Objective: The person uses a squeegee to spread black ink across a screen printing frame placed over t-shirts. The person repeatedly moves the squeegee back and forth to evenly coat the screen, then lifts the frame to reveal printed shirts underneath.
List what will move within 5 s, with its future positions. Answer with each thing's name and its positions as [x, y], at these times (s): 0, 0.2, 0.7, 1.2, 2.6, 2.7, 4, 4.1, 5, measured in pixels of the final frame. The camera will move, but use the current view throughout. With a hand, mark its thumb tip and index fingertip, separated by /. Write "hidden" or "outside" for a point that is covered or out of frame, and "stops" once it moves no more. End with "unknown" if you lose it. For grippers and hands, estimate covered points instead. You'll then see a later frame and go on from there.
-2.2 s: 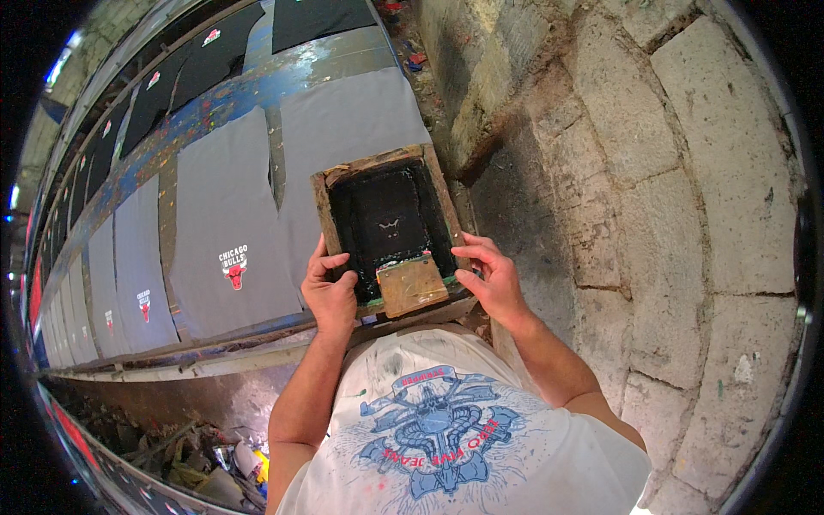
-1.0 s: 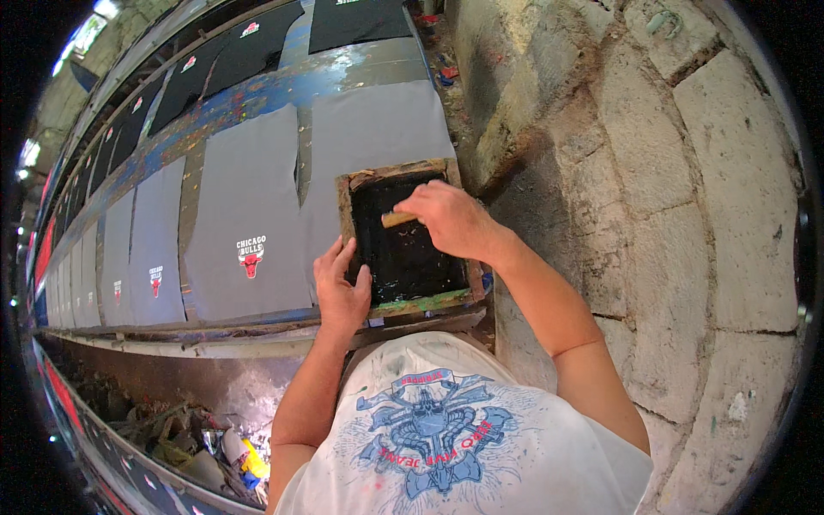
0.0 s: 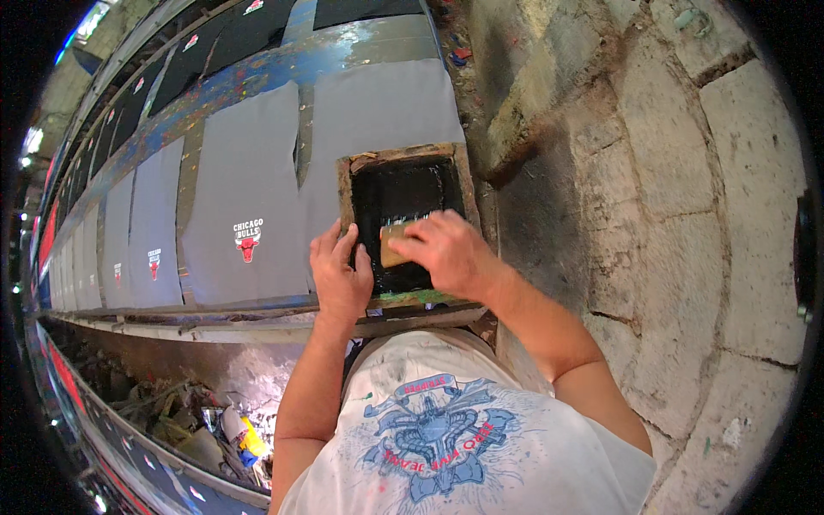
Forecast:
wooden screen printing frame: [408, 225] [409, 222] [408, 219] [267, 281] [348, 367] [348, 370] [351, 234] [352, 233] [334, 106]
wooden squeegee: [404, 243] [409, 281] [419, 291] [315, 348] [432, 385] [432, 387] [445, 219] [446, 219] [417, 95]
left hand: [357, 250]/[353, 227] [359, 254]/[350, 226] [357, 262]/[347, 237] [254, 356]/[226, 350] [361, 443]/[350, 439] [359, 448]/[349, 440] [393, 341]/[373, 335] [391, 339]/[372, 333] [377, 179]/[361, 182]
right hand: [424, 251]/[398, 242] [422, 295]/[398, 283] [473, 272]/[473, 249] [522, 257]/[512, 241] [377, 280]/[337, 281] [376, 283]/[337, 283] [348, 101]/[317, 141] [350, 101]/[319, 140] [352, 34]/[326, 71]

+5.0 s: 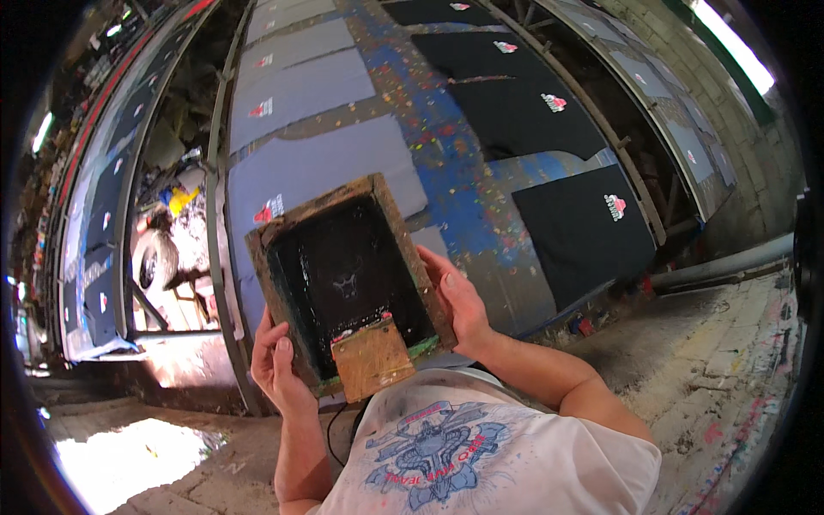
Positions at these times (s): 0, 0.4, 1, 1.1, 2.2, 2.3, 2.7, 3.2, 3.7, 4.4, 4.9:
wooden screen printing frame: [350, 283] [390, 268] [458, 252] [471, 242] [620, 224] [623, 223] [655, 213] [675, 203] [660, 191] [658, 273] [649, 280]
wooden squeegee: [373, 359] [412, 344] [468, 323] [481, 314] [625, 279] [629, 278] [663, 256] [684, 243] [676, 224] [675, 272] [668, 275]
left hand: [282, 341]/[286, 326] [321, 324]/[322, 312] [387, 293]/[390, 281] [405, 285]/[408, 273] [587, 247]/[586, 239] [593, 248]/[592, 240] [638, 238]/[636, 230] [666, 226]/[663, 219] [658, 223]/[653, 216] [667, 310]/[663, 322] [656, 317]/[653, 326]
right hand: [448, 272]/[415, 249] [484, 255]/[450, 238] [549, 251]/[514, 231] [560, 245]/[526, 226] [666, 238]/[642, 220] [667, 237]/[643, 221] [687, 217]/[664, 202] [700, 206]/[678, 193] [683, 177]/[659, 170] [663, 233]/[646, 236] [663, 235]/[648, 238]

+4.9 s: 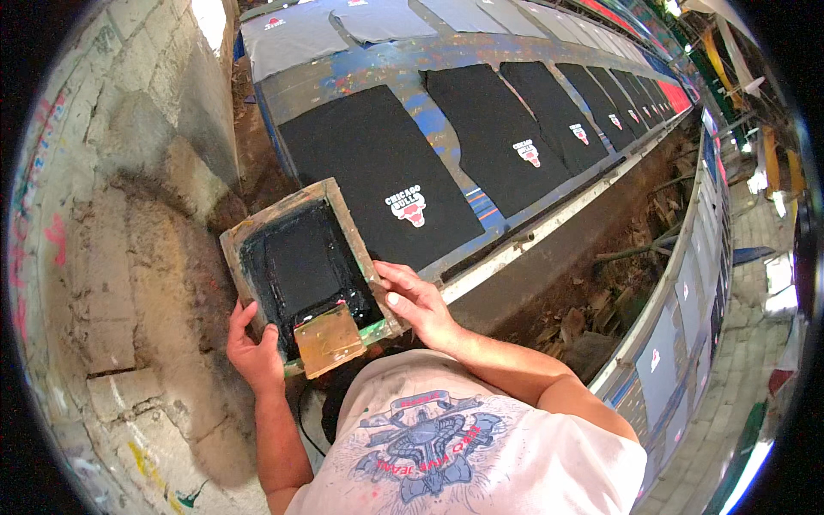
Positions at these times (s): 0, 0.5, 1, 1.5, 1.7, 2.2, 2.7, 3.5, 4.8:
wooden screen printing frame: [310, 274] [394, 217] [406, 220] [408, 219] [407, 220] [408, 219] [408, 219] [404, 219] [412, 218]
wooden squeegee: [328, 340] [421, 269] [434, 266] [435, 264] [434, 264] [434, 262] [432, 263] [429, 264] [404, 192]
left hand: [269, 329]/[252, 303] [364, 261]/[359, 244] [376, 260]/[374, 249] [378, 258]/[374, 248] [378, 257]/[375, 248] [378, 257]/[376, 247] [377, 257]/[371, 246] [378, 259]/[369, 246] [377, 250]/[359, 230]
right hand: [386, 301]/[375, 268] [465, 231]/[457, 209] [471, 231]/[463, 208] stops

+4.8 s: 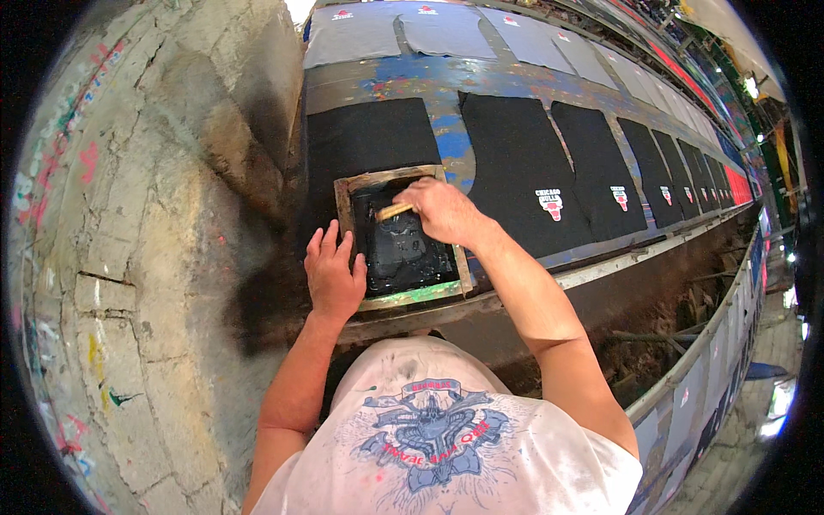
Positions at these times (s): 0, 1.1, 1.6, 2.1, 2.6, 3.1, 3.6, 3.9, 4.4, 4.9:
wooden screen printing frame: [402, 237] [397, 237] [400, 238] [397, 233] [473, 192] [542, 208] stops
wooden squeegee: [398, 209] [394, 237] [404, 288] [404, 284] [486, 259] [549, 253] stops
left hand: [358, 257]/[346, 233] [350, 253]/[345, 234] [358, 256]/[347, 232] [354, 266]/[352, 236] [427, 242]/[427, 215] [507, 239]/[513, 221] [507, 242]/[511, 227] [507, 242]/[510, 227] [505, 242]/[508, 227] [500, 240]/[503, 225]
right hand: [421, 209]/[399, 201] [421, 244]/[392, 233] [428, 308]/[407, 283] [444, 271]/[443, 249] [531, 246]/[529, 224] [580, 244]/[576, 230] stops

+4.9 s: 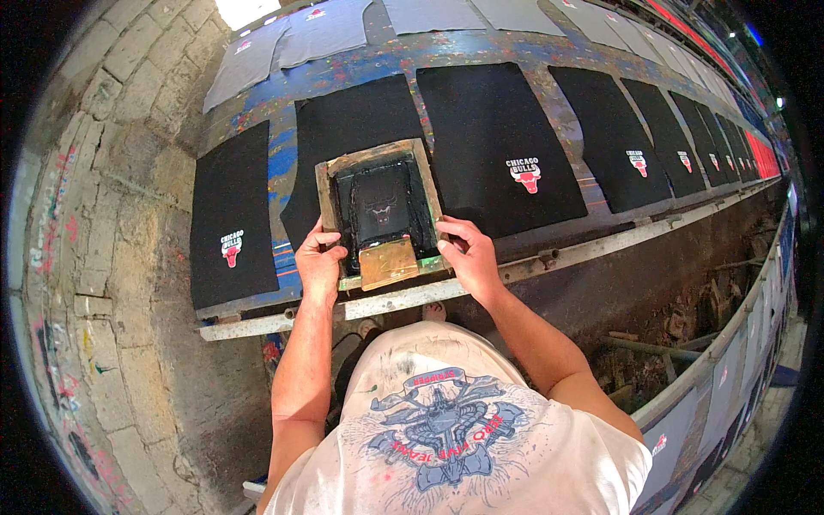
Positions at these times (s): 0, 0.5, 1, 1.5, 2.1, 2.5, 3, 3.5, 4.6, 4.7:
wooden screen printing frame: [380, 212] [386, 212] [386, 213] [381, 217] [384, 216] [384, 215] [380, 213] [470, 170] [521, 190] [522, 190]
wooden squeegee: [388, 263] [381, 257] [387, 227] [382, 249] [372, 197] [386, 260] [394, 265] [486, 230] [537, 240] [537, 241]
left hand: [344, 250]/[338, 234] [349, 247]/[346, 235] [350, 244]/[338, 217] [329, 240]/[329, 222] [334, 240]/[332, 223] [340, 236]/[333, 219] [336, 246]/[330, 217] [423, 212]/[423, 186] [484, 224]/[489, 211] [484, 225]/[489, 212]
right hand: [439, 247]/[436, 225] [403, 268]/[386, 254] [408, 222]/[388, 218] [406, 260]/[379, 248] [401, 201]/[371, 193] [412, 273]/[382, 261] [432, 253]/[430, 225] [531, 220]/[529, 193] [575, 231]/[569, 211] [575, 231]/[569, 212]

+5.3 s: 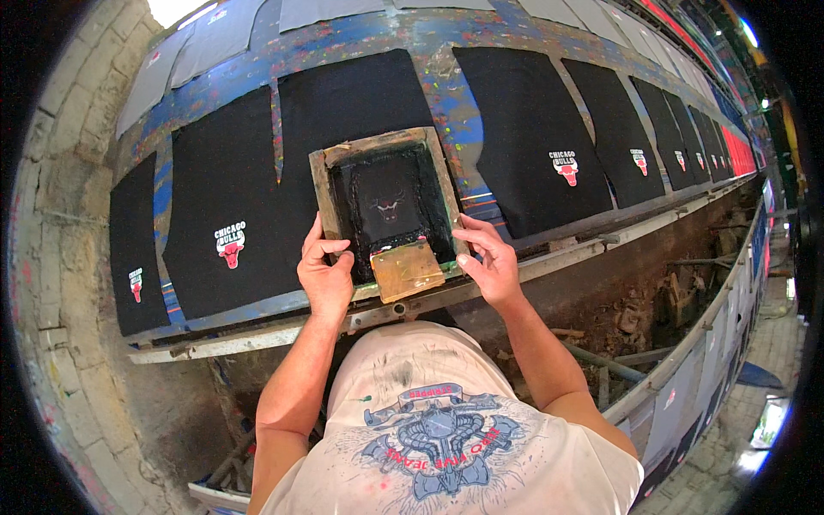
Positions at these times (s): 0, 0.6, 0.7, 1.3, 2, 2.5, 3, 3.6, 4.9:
wooden screen printing frame: [388, 212] [387, 210] [386, 210] [388, 211] [391, 212] [390, 210] [387, 202] [544, 163] [559, 177]
wooden squeegee: [407, 272] [400, 270] [396, 267] [377, 198] [379, 174] [399, 269] [407, 262] [557, 222] [571, 227]
left hand: [347, 253]/[348, 244] [345, 254]/[344, 245] [345, 254]/[343, 241] [336, 242]/[329, 220] [343, 240]/[334, 216] [347, 242]/[334, 211] [341, 241]/[342, 211] [502, 203]/[508, 180] [523, 210]/[528, 196]
right hand: [459, 256]/[454, 232] [424, 289]/[404, 272] [421, 284]/[399, 268] [402, 207]/[377, 198] [407, 181]/[377, 171] [424, 284]/[395, 266] [447, 247]/[445, 220] [593, 212]/[590, 191] [604, 217]/[597, 202]

